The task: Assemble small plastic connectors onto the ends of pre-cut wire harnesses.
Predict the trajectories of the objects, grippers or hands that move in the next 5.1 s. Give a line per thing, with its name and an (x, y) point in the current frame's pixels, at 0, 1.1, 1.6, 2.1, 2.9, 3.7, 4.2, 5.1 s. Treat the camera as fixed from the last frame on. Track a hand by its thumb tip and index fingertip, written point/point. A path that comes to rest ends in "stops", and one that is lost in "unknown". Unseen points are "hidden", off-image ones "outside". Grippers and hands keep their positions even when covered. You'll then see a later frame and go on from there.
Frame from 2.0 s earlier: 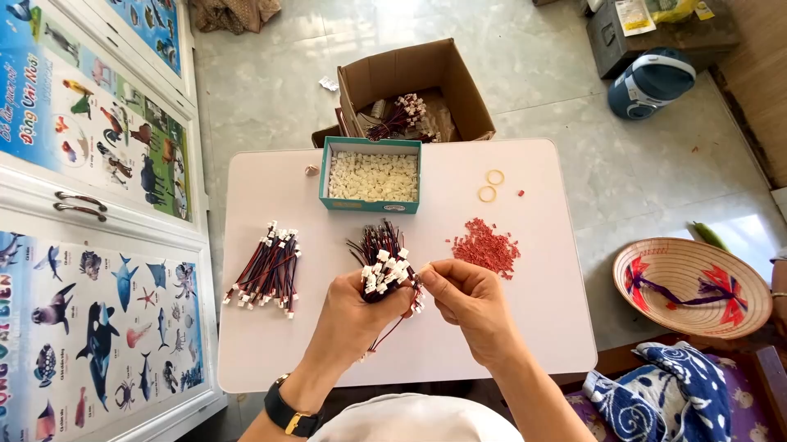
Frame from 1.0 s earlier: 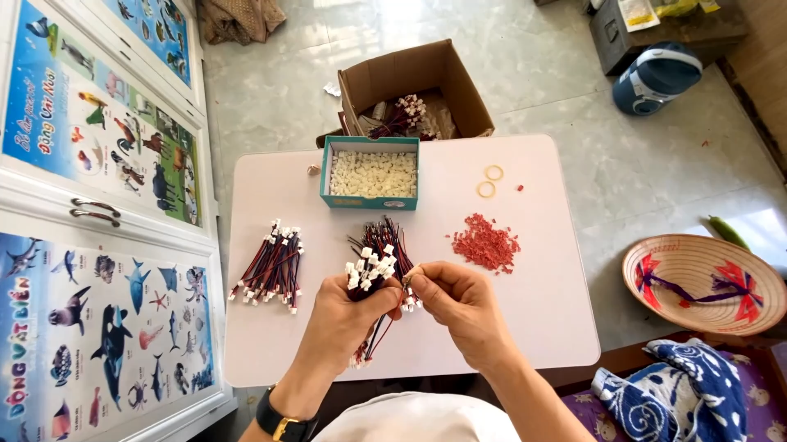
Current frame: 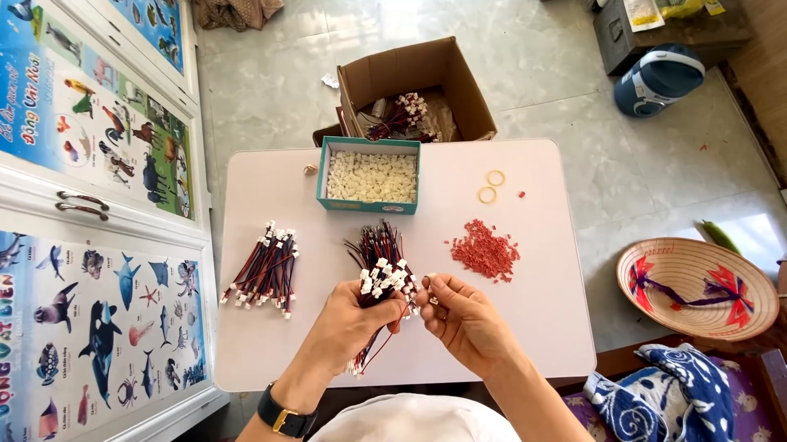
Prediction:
bundle of red and black wires with white connectors: (380, 287) (390, 288) (391, 286) (393, 298) (394, 294) (397, 293) (391, 299) (372, 281)
red and black wire harness: (389, 335) (396, 337) (398, 336) (420, 302) (396, 336) (405, 342) (398, 345) hidden
left hand: (401, 309)/(402, 308) (408, 310)/(409, 315) (420, 311)/(411, 321) (426, 307)/(397, 332) (424, 319)/(410, 316) (419, 320)/(407, 318) (412, 322)/(402, 325) (404, 278)/(396, 300)
right hand: (440, 280)/(428, 282) (434, 305)/(425, 288) (420, 302)/(418, 293) (430, 299)/(426, 289) (433, 303)/(426, 296) (428, 307)/(422, 300) (416, 315)/(411, 306) (426, 290)/(425, 300)

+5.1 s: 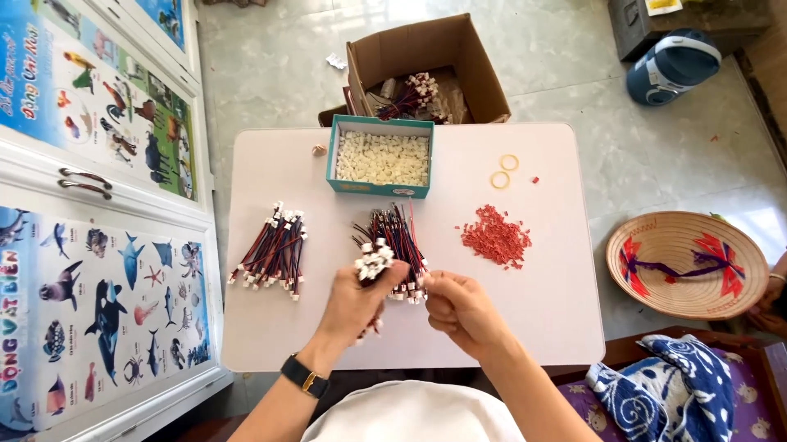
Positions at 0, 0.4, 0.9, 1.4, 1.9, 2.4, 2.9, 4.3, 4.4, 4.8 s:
bundle of red and black wires with white connectors: (371, 268) (366, 255) (381, 270) (390, 269) (396, 279) (392, 284) (393, 284) (386, 283) (388, 284) (393, 289)
red and black wire harness: (416, 246) (411, 251) (402, 308) (406, 315) (393, 319) (388, 327) (402, 320) (395, 331) (397, 331) (418, 305)
left hand: (405, 265)/(396, 287) (395, 263)/(387, 270) (410, 284)/(413, 287) (420, 286)/(419, 289) (417, 297)/(417, 297) (413, 305)/(413, 304) (414, 306)/(413, 312) (412, 309)/(406, 302) (414, 308)/(407, 302) (413, 314)/(409, 311)
right hand: (426, 277)/(425, 287) (406, 299)/(408, 299) (438, 266)/(427, 269) (441, 269)/(431, 271) (462, 269)/(443, 271) (441, 286)/(425, 286) (439, 294)/(433, 286) (439, 297)/(444, 264) (438, 296)/(444, 264) (435, 303)/(441, 275)

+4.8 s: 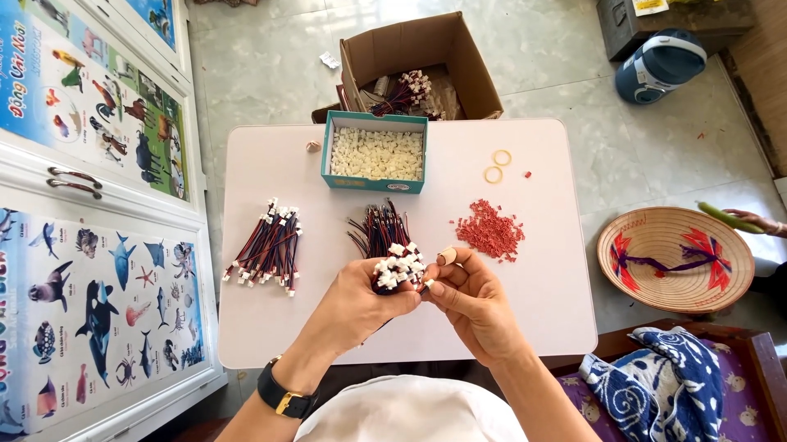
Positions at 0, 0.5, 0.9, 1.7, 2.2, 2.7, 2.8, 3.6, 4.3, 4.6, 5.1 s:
bundle of red and black wires with white connectors: (395, 275) (377, 271) (325, 237) (306, 218) (303, 224) (325, 233) (329, 235) (328, 224) (324, 220) (352, 240) (363, 238)
teal box of white connectors: (375, 151) (375, 151) (375, 151) (359, 104) (374, 120) (394, 128) (391, 139) stops
red and black wire harness: (419, 291) (384, 321) (337, 267) hidden hidden hidden hidden hidden hidden hidden hidden
red and black wire harness: hidden hidden hidden hidden hidden hidden hidden hidden (360, 265) (375, 279) (374, 280)
left hand: (415, 299)/(410, 297) (404, 299)/(397, 294) (349, 254)/(348, 255) (325, 223)/(333, 225) (322, 231)/(330, 230) (346, 246)/(344, 246) (345, 245)/(342, 246) (351, 234)/(355, 233) (364, 229)/(367, 223) (385, 251)/(385, 255) (387, 253)/(383, 258)
right hand: (436, 289)/(442, 261) (424, 286)/(427, 263) (371, 231)/(377, 216) (360, 128)/(374, 94) (384, 127)/(380, 118) (396, 116)/(393, 123) (404, 104)/(398, 117) (373, 227)/(374, 244) (394, 270)/(389, 275) (410, 229)/(399, 236) (408, 233)/(401, 242)

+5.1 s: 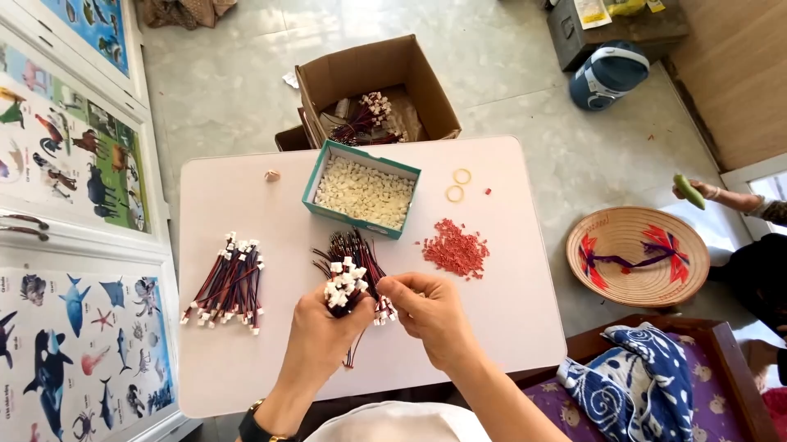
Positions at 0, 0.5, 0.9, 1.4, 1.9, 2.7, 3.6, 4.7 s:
bundle of red and black wires with white connectors: (344, 293) (349, 294) (350, 290) (353, 289) (356, 285) (346, 289) (357, 291) (312, 297)
handful of small white connectors: hidden (426, 315) (424, 313) (425, 304) (425, 297) (426, 301) (431, 299) hidden
left hand: (368, 306)/(365, 311) (378, 313)/(375, 312) (377, 308)/(376, 313) (377, 310)/(373, 312) (376, 308)/(373, 311) (374, 300)/(373, 298) (380, 313)/(377, 315) (328, 312)/(326, 315)
right hand: (387, 285)/(381, 293) (406, 281)/(394, 278) (401, 300)/(402, 282) (402, 297)/(395, 282) (399, 298)/(396, 287) (403, 304)/(399, 292) (405, 302)/(401, 291) (360, 324)/(354, 334)

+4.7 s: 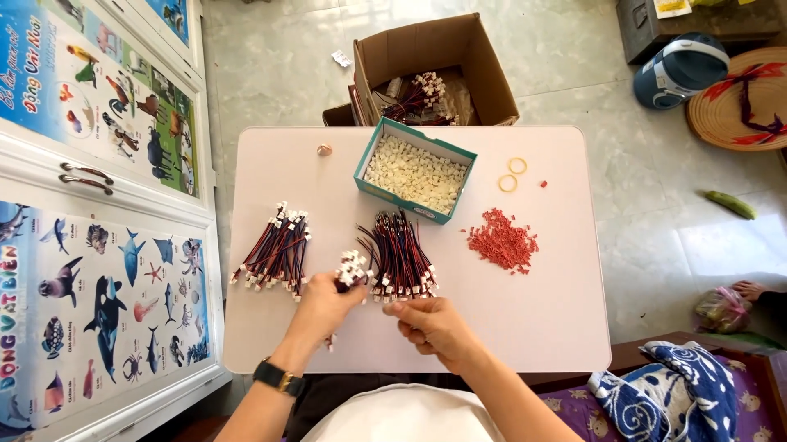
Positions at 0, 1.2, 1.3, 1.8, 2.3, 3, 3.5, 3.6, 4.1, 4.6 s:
bundle of red and black wires with white connectors: (348, 275) (376, 267) (375, 268) (375, 267) (386, 272) (392, 273) (391, 272) (389, 268) (377, 260) (403, 271)
red and black wire harness: hidden (397, 307) (397, 308) (387, 315) (389, 323) (390, 324) (387, 325) (387, 325) (393, 314) (410, 308)
handful of small white connectors: hidden hidden hidden (454, 303) (465, 313) (466, 295) (468, 295) (467, 295) (477, 294) (480, 295)
left hand: (363, 292)/(361, 294) (411, 285)/(414, 285) (412, 286)/(413, 288) (406, 288)/(404, 293) (413, 297)/(412, 301) (415, 301)/(415, 304) (411, 304)/(411, 300) (410, 299)/(408, 297) (402, 273)/(403, 288) (424, 290)/(428, 287)
right hand: (395, 307)/(387, 316) (433, 268)/(422, 270) (431, 270)/(422, 276) (452, 271)/(414, 268) (446, 282)/(427, 275) (438, 295)/(432, 278) (434, 300)/(431, 289) (434, 300)/(429, 287) (443, 295)/(438, 283) (448, 298)/(445, 286)

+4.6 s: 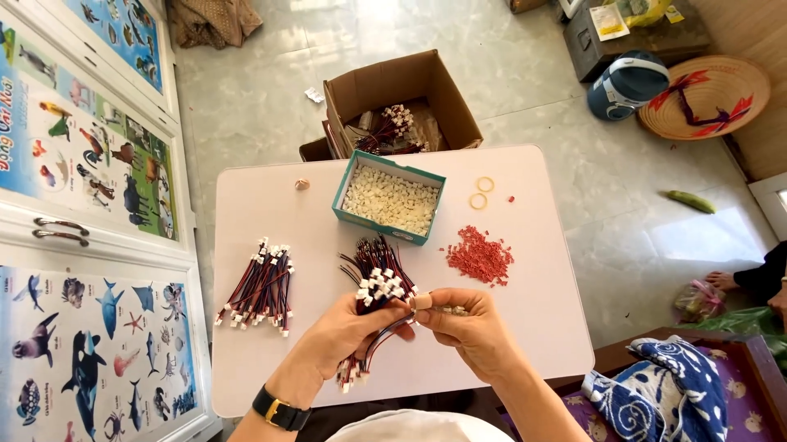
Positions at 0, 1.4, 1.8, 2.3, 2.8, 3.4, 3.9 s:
bundle of red and black wires with white connectors: (378, 295) (395, 293) (366, 291) (368, 328) (375, 305) (369, 301) (381, 301)
red and black wire harness: (387, 330) (395, 341) (362, 344) hidden hidden hidden hidden
handful of small white connectors: (454, 311) (465, 305) (457, 311) (448, 318) (439, 324) (458, 306) (458, 306)
left hand: (399, 312)/(404, 308) (416, 308)/(417, 318) (397, 297)/(374, 332) (378, 333)/(386, 315) (401, 318)/(398, 321) (403, 317)/(402, 315) (405, 322)/(408, 315)
right hand: (423, 317)/(420, 306) (436, 313)/(432, 299) (437, 285)/(429, 297) (417, 313)/(412, 328) (409, 327)/(406, 333) (428, 293)/(416, 296) (427, 301)/(419, 302)

